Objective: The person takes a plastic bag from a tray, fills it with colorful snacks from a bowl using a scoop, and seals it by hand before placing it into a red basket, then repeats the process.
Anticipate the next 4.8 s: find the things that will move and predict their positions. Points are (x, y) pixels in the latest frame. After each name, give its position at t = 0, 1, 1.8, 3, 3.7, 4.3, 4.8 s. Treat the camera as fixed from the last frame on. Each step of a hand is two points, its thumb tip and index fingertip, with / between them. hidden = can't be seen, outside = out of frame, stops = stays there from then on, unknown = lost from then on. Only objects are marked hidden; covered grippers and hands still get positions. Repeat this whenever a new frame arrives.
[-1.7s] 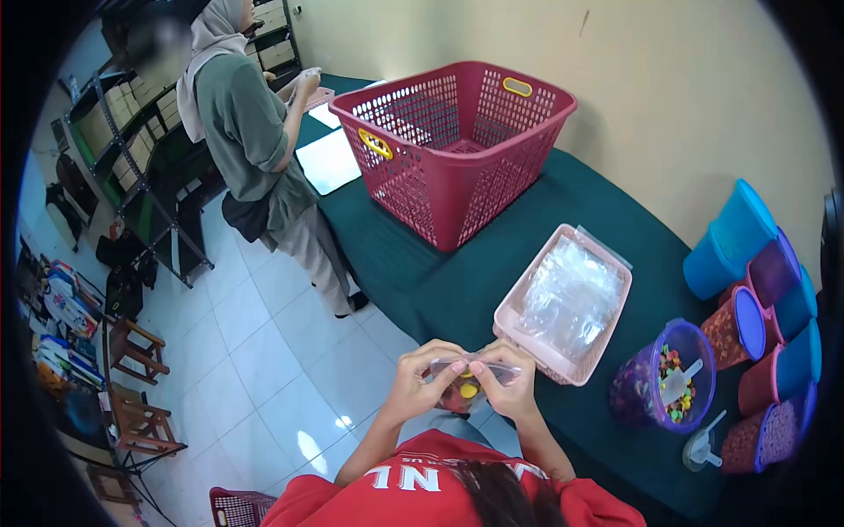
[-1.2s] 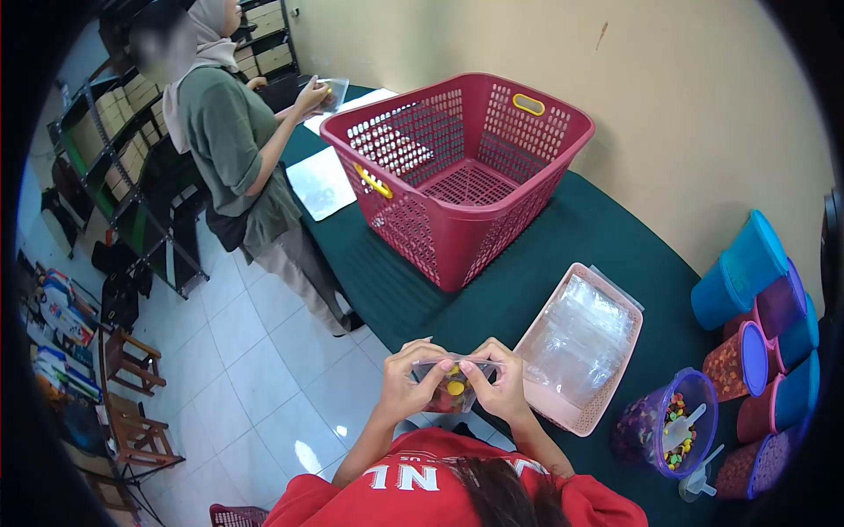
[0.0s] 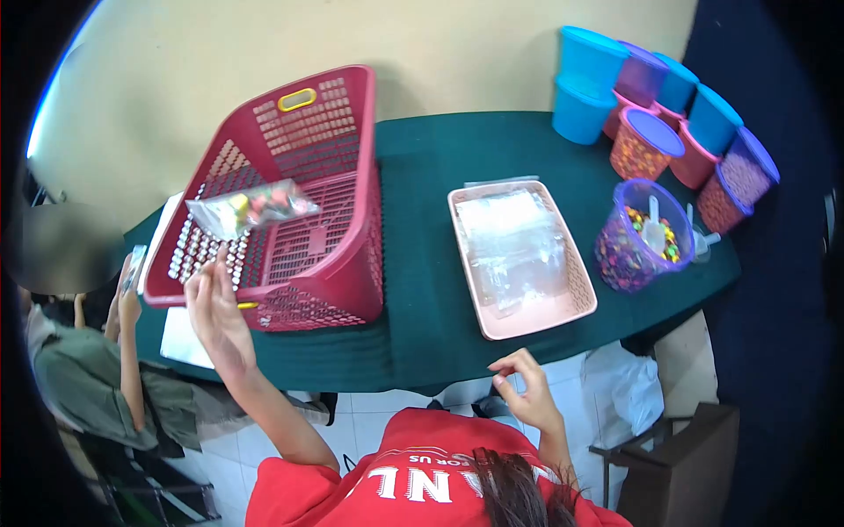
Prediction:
clear plastic zip bag: hidden (528, 270) (619, 223) (697, 217) (708, 222) (694, 252) (690, 238)
left hand: (201, 279)/(204, 279) (535, 302)/(521, 257) (632, 242)/(624, 238) (681, 220)/(670, 209) (733, 248)/(727, 191) (719, 257)/(717, 225) (673, 254)/(659, 233)
right hand: (498, 379)/(495, 369) (607, 355)/(598, 351) (644, 266)/(636, 264) (711, 227)/(711, 226) (722, 238)/(724, 234) (710, 252)/(702, 230) (700, 242)/(693, 226)

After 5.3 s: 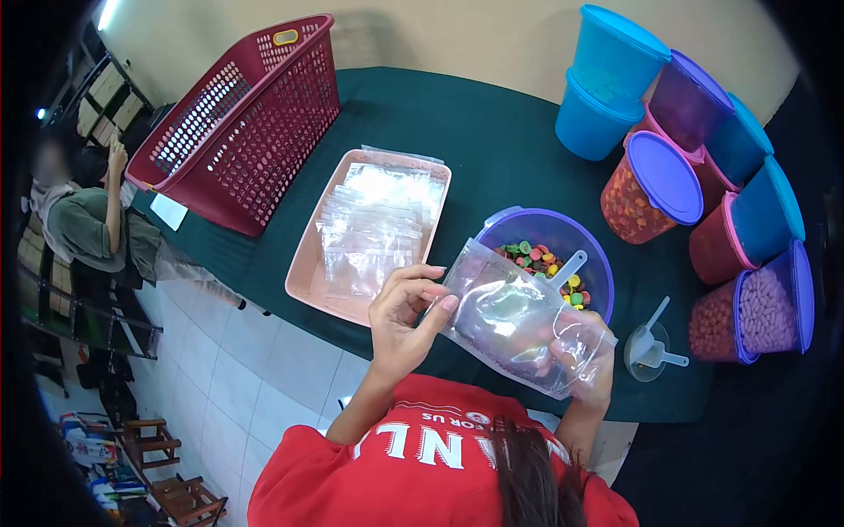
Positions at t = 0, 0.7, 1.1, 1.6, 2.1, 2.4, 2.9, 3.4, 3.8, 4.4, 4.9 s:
clear plastic zip bag: (522, 323) (525, 326) (455, 354) (476, 360) (445, 351) (446, 357) (470, 380) (473, 372) (469, 346) (501, 341) (487, 339)
translucent plastic scoop: (559, 278) (559, 278) (559, 278) (541, 297) (539, 307) (508, 269) (498, 270) (520, 306) (523, 285) (518, 294) (550, 305)
left hand: (450, 301)/(445, 288) (453, 346)/(418, 291) (521, 399)/(547, 323) (501, 390)/(509, 315) (456, 390)/(469, 311) (455, 398)/(469, 321) (486, 418)/(487, 344) (484, 410)/(487, 340) (492, 381)/(474, 295) (526, 367)/(510, 299) (518, 364)/(492, 288)
right hand: (553, 347)/(558, 320) (564, 337)/(562, 303) (512, 357)/(517, 315) (566, 290)/(556, 281) (559, 310)/(557, 298) (537, 275)/(532, 261) (530, 277)/(508, 262) (552, 309)/(539, 298) (554, 275)/(556, 286) (550, 298)/(564, 302) (613, 283)/(615, 274)

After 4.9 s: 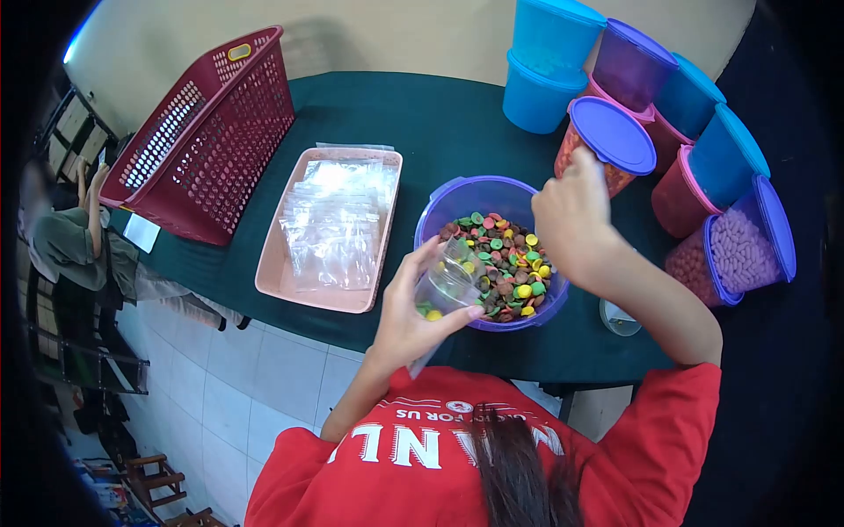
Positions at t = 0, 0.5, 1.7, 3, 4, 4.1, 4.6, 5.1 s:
clear plastic zip bag: (443, 292) (422, 285) (424, 268) (379, 272) (428, 278) (430, 276) (427, 270) (411, 307)
translucent plastic scoop: (511, 266) (537, 272) (512, 229) (502, 229) (499, 226) (494, 230) (506, 223) (502, 250)
left hand: (478, 314)/(440, 242) (444, 303)/(422, 246) (445, 300)/(418, 232) (387, 271)/(362, 230) (455, 305)/(426, 243) (457, 303)/(428, 241) (450, 298)/(416, 235) (358, 295)/(382, 247)
right hand: (561, 223)/(563, 216) (549, 255)/(548, 256) (528, 197)/(541, 212) (531, 241)/(525, 212) (533, 205)/(539, 218) (531, 206)/(539, 220) (540, 206)/(548, 222) (429, 283)/(416, 257)

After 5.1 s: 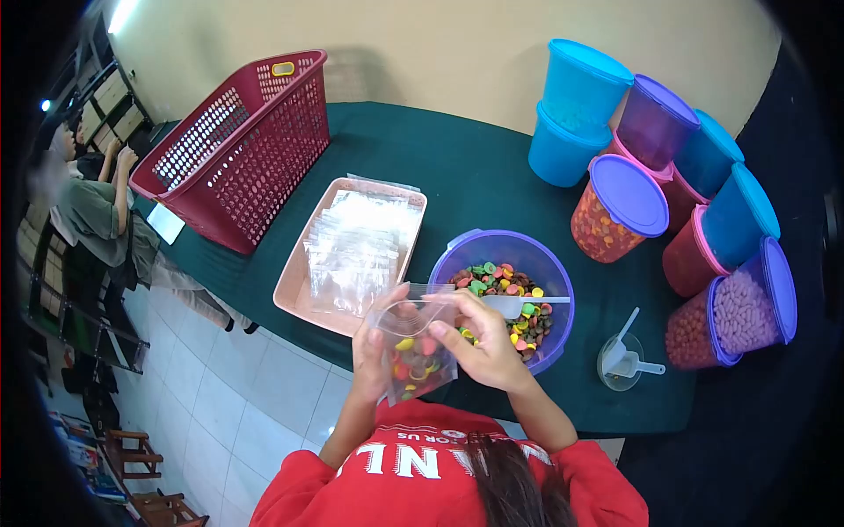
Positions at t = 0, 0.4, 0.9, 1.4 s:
clear plastic zip bag: (417, 345) (451, 337) (461, 334) (474, 347)
left hand: (372, 330)/(398, 288) (418, 312)/(427, 295) (453, 315)/(457, 293) (458, 313)/(467, 309)
right hand: (436, 327)/(427, 302) (480, 319)/(472, 298) (487, 320)/(481, 300) (510, 319)/(507, 318)

